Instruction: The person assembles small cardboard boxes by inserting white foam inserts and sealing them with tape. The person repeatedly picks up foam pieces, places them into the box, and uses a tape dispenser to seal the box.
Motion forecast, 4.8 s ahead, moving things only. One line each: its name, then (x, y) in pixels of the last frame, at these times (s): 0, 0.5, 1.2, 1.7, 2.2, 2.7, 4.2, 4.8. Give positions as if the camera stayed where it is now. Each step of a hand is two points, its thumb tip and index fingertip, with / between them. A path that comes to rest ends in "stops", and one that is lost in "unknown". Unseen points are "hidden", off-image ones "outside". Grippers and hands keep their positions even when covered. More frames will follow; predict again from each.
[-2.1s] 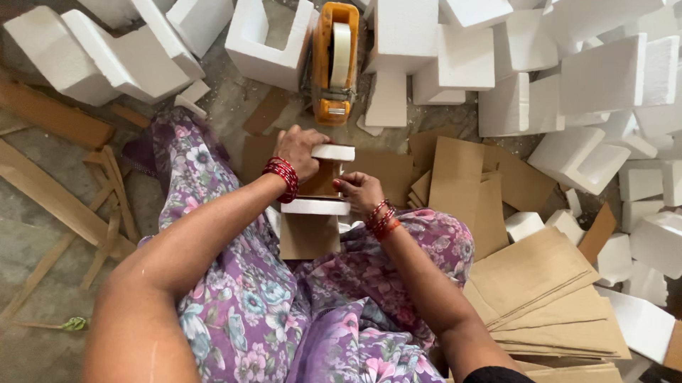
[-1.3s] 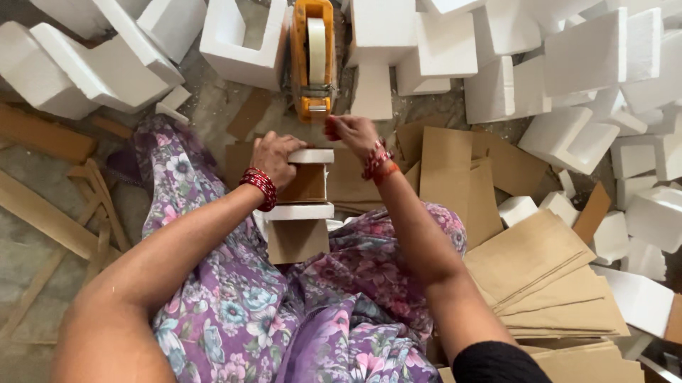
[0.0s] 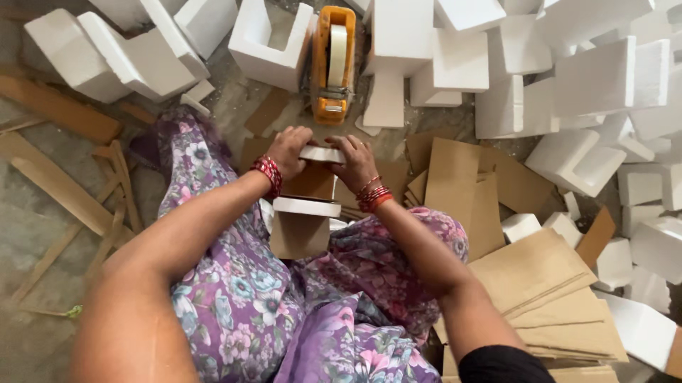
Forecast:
left hand: (305, 157)/(312, 144) (299, 147)/(308, 132) (303, 153)/(313, 137) (303, 163)/(317, 140) (310, 159)/(311, 143) (309, 161)/(306, 147) (303, 153)/(307, 141) (299, 157)/(299, 149)
right hand: (329, 165)/(331, 139) (362, 130)/(351, 101) (319, 176)/(319, 176) (315, 173)/(314, 167) (312, 183)/(306, 176) (315, 115)/(312, 124) (307, 130)/(313, 132) (317, 142)/(318, 132)

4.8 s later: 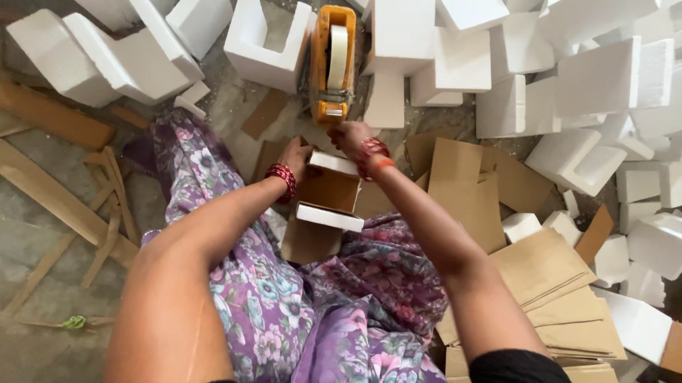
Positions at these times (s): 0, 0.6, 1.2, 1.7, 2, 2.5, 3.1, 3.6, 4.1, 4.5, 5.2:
cardboard-covered U-shaped foam insert: (330, 191) (329, 194) (342, 164) (323, 180) (323, 181) (319, 179) (328, 184) (327, 178) stops
left hand: (316, 160)/(315, 152) (310, 172)/(285, 167) (322, 170)/(308, 131) (308, 160)/(335, 140) (309, 159)/(331, 139) (306, 163)/(327, 141) (312, 165)/(331, 146) (313, 158)/(329, 141) (309, 157)/(325, 141) (311, 155)/(334, 139) (315, 153)/(331, 143)
right hand: (334, 145)/(334, 135) (343, 167)/(350, 156) (360, 164)/(361, 162) (345, 166)/(355, 122) (343, 174)/(345, 152) (336, 181)/(338, 158) (374, 159)/(373, 124) (345, 159)/(343, 141) (354, 95)/(356, 98) (356, 161)/(355, 163) (347, 161)/(359, 163)

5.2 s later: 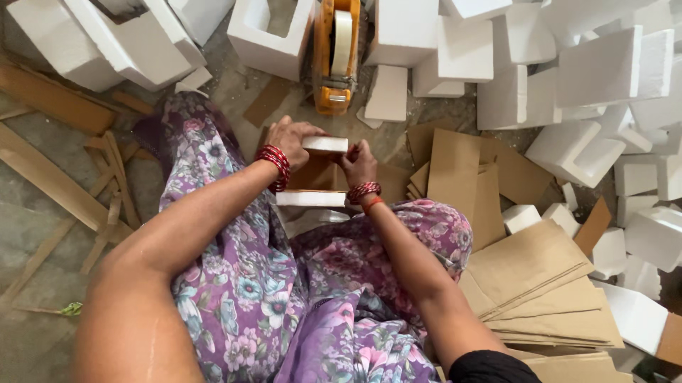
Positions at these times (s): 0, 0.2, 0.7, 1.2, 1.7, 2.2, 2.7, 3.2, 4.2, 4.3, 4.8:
cardboard-covered U-shaped foam insert: (317, 172) (317, 172) (317, 175) (317, 174) (315, 176) (318, 174) (338, 168) (337, 169) (334, 171) (336, 173) (334, 178)
left hand: (306, 148)/(323, 137) (303, 147)/(324, 136) (302, 153)/(325, 139) (299, 153)/(326, 137) (300, 150)/(321, 137) (295, 149)/(306, 131) (320, 139)/(325, 122) (321, 146)/(329, 128) (321, 154)/(328, 131) (319, 156)/(325, 134) (317, 158)/(320, 140)
right hand: (341, 155)/(353, 157) (337, 156)/(349, 154) (343, 103)/(337, 112) (329, 126)/(326, 124) (336, 148)/(342, 138) (335, 164)/(345, 139) (343, 82)/(350, 85) (338, 154)/(335, 161) (324, 164)/(332, 155) (324, 171)/(328, 162) (327, 99)/(325, 108)

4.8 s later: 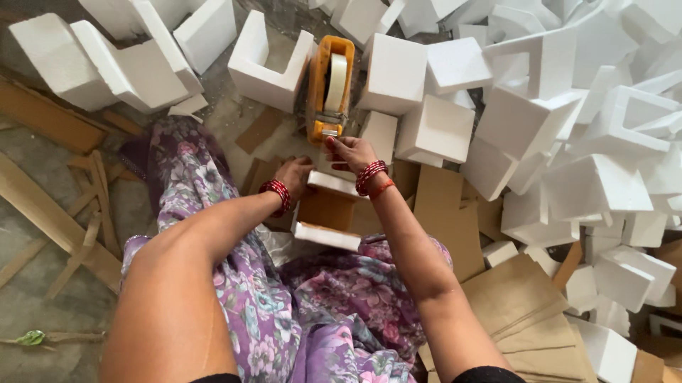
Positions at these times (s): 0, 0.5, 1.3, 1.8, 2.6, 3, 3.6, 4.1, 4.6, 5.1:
cardboard-covered U-shaped foam insert: (330, 210) (331, 210) (330, 217) (327, 221) (320, 237) (329, 228) (342, 205) (327, 204) (331, 193) (331, 193)
left hand: (315, 190)/(318, 174) (317, 192)/(317, 175) (313, 195)/(315, 179) (313, 190)/(315, 185) (315, 200)/(324, 201) (331, 197)/(340, 193) (323, 179)/(329, 156) (316, 189)/(331, 172) (320, 181)/(325, 160) (320, 179)/(324, 161)
right hand: (330, 137)/(327, 145) (328, 145)/(329, 149) (320, 166)/(318, 169) (338, 185)/(325, 183) (409, 189)/(407, 178) (365, 217)/(362, 203) (353, 212)/(371, 179) (356, 127)/(356, 124) (340, 133)/(345, 132) (333, 210)/(341, 195)

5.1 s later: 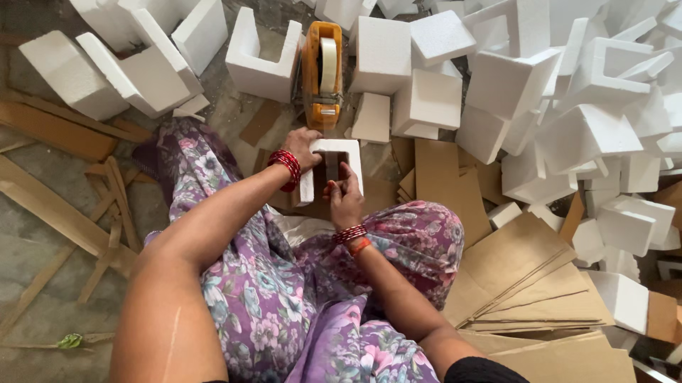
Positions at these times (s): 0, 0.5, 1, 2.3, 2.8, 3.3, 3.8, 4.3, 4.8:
cardboard-covered U-shaped foam insert: (330, 168) (330, 166) (330, 168) (329, 168) (330, 168) (330, 169) (330, 169) (332, 183) (333, 184)
left hand: (318, 155)/(320, 137) (316, 156)/(320, 137) (314, 157)/(319, 137) (314, 157)/(319, 138) (316, 159)/(322, 140) (314, 160)/(318, 140) (315, 161)/(320, 139) (319, 169)/(322, 152) (317, 172)/(319, 155)
right hand: (334, 184)/(340, 168) (329, 185)/(332, 172) (319, 163)/(322, 156) (310, 168)/(318, 160) (322, 189)/(318, 180) (322, 170)/(317, 164) (315, 163)/(313, 157) (343, 123)/(344, 127) (332, 115)/(331, 122)

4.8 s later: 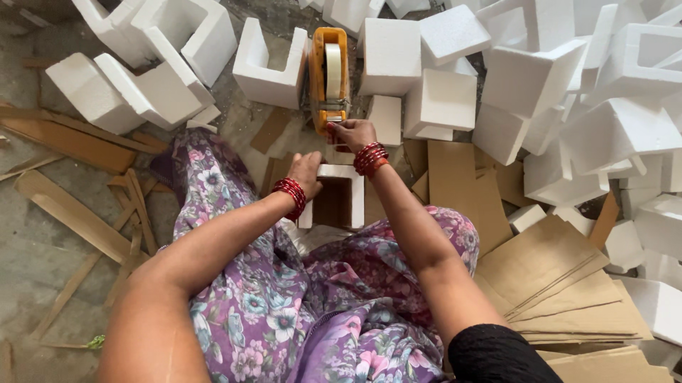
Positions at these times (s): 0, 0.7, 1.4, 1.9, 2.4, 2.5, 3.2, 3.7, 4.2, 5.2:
cardboard-covered U-shaped foam insert: (334, 194) (332, 226) (330, 225) (331, 223) (327, 223) (326, 217) hidden hidden hidden hidden
plain white U-shaped foam insert: (531, 78) (531, 78) (531, 78) (531, 78) (531, 78) (531, 78) (531, 78) (531, 78) (524, 77) (399, 149)
left hand: (317, 182)/(318, 164) (321, 213)/(330, 198) (318, 225)/(331, 211) (317, 224)/(331, 208) (314, 211)/(323, 193) (319, 204)/(323, 183) (279, 175)/(269, 160) (259, 184)/(249, 161) (278, 184)/(261, 162) (281, 181)/(268, 164)
right hand: (330, 124)/(330, 130) (333, 195)/(336, 193) (331, 209)/(340, 181) (341, 204)/(333, 196) (340, 192)/(343, 184) (331, 204)/(330, 188) (599, 165)/(590, 161) (545, 95)/(532, 106) (515, 125)/(536, 113) (392, 208)/(410, 159)

